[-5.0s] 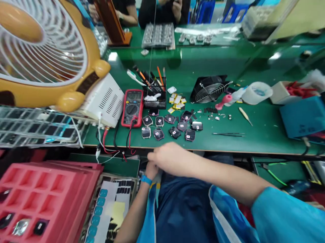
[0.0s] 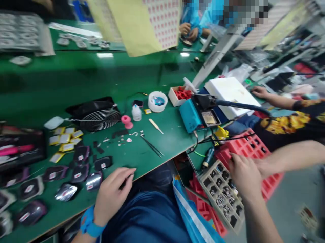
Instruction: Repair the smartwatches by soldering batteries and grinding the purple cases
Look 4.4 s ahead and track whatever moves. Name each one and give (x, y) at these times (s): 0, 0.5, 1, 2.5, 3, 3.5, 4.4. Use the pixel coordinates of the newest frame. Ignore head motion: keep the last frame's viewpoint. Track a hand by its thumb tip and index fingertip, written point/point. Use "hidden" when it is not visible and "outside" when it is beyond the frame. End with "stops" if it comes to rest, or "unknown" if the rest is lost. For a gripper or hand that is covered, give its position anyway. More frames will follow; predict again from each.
black smartwatch body: (200, 163) (156, 166) (128, 180) hidden hidden hidden hidden
left hand: (130, 176)/(135, 174) (131, 179)/(133, 168) (131, 183)/(128, 180) unknown
right hand: (229, 157)/(227, 155) (166, 159)/(162, 155) (137, 180)/(133, 173) (219, 147)/(215, 148) unknown

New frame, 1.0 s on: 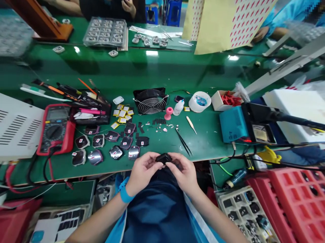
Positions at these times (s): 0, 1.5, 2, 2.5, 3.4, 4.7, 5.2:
purple watch case: (134, 153) (134, 153) (134, 153) (134, 153) (134, 153) (141, 155) (144, 157)
black watch case: (142, 141) (142, 141) (142, 141) (142, 141) (142, 141) (160, 149) (160, 155)
right hand: (167, 162)/(166, 155) (259, 169)/(252, 168) unknown

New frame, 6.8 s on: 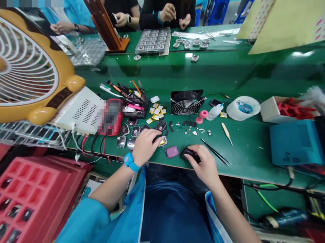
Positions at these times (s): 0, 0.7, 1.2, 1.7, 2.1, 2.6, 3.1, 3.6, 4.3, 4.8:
purple watch case: (145, 128) (145, 128) (145, 128) (145, 128) (145, 128) (145, 128) (145, 128) (145, 128) (140, 123) (153, 136)
left hand: (162, 135)/(163, 132) (161, 120)/(159, 114) (164, 130)/(168, 124) (166, 128)/(170, 118) (159, 128)/(163, 121) (161, 127)/(165, 125) (140, 129)/(140, 125) (145, 135)/(144, 133) (140, 124)/(140, 119) (154, 144)/(155, 134)

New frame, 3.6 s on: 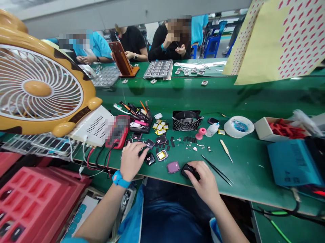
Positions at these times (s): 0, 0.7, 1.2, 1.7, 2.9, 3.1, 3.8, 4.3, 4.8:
purple watch case: (149, 144) (146, 138) (157, 150) (167, 170) (167, 167) stops
left hand: (150, 149)/(148, 147) (146, 138)/(146, 134) (158, 158)/(159, 148) (165, 173)/(171, 166) (140, 139)/(136, 135) (138, 138)/(138, 134) (135, 135)/(137, 133) (139, 140)/(141, 137) (138, 138)/(141, 135)
right hand: (187, 170)/(187, 167) (187, 169)/(187, 166) (188, 170)/(188, 167) (187, 172)/(188, 168) (187, 170)/(187, 167) (187, 169)/(187, 166) (187, 169)/(187, 166) (188, 170)/(187, 167) (172, 173)/(172, 168)

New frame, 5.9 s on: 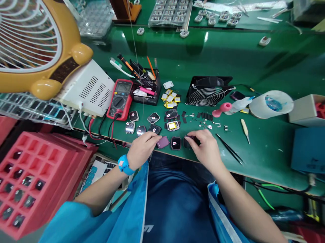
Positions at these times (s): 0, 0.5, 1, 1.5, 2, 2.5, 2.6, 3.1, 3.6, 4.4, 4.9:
black watch case: (189, 142) hidden hidden hidden (203, 152) stops
purple watch case: (176, 143) (175, 142) (180, 142) (186, 142) (193, 143) stops
silver watch case with battery: (153, 118) (153, 118) (153, 118) (153, 118) (154, 116) (150, 113) stops
silver watch case with battery: (130, 127) (130, 127) (130, 127) (130, 127) (130, 127) (130, 127) (130, 127) (130, 127) (130, 127) (127, 134) (120, 133)
left hand: (158, 140)/(161, 137) (139, 134)/(141, 131) (153, 129)/(159, 124) (157, 131)/(158, 128) (153, 120)/(154, 117) (147, 110)/(150, 109) (145, 109)/(148, 108) (133, 121)/(137, 115) (131, 109)/(135, 107) (132, 137)/(131, 127) (111, 133)/(121, 127)
right hand: (186, 136)/(187, 137) (175, 145)/(173, 143) (177, 141)/(174, 139) (178, 142)/(175, 139) (157, 149)/(159, 142) (167, 150)/(162, 146) (167, 150)/(162, 146) (167, 150)/(162, 146) (166, 151)/(163, 145) (136, 133)/(135, 132) (139, 135)/(138, 135)

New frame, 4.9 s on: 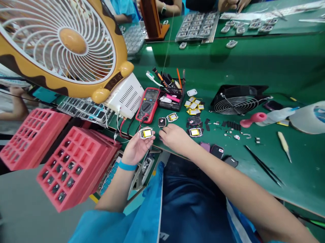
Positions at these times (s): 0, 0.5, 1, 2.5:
purple watch case: hidden (164, 129) (231, 145) hidden
silver watch case with battery: (162, 122) (162, 122) (162, 122) (180, 116)
silver watch case with battery: (147, 133) (152, 136) (156, 130) hidden
left hand: (140, 132)/(148, 128) (157, 138)/(156, 130) (174, 139)/(177, 135) (185, 119)/(188, 112)
right hand: (162, 136)/(161, 137) (165, 128)/(163, 127) (232, 140)/(227, 138) (215, 159)/(212, 148)

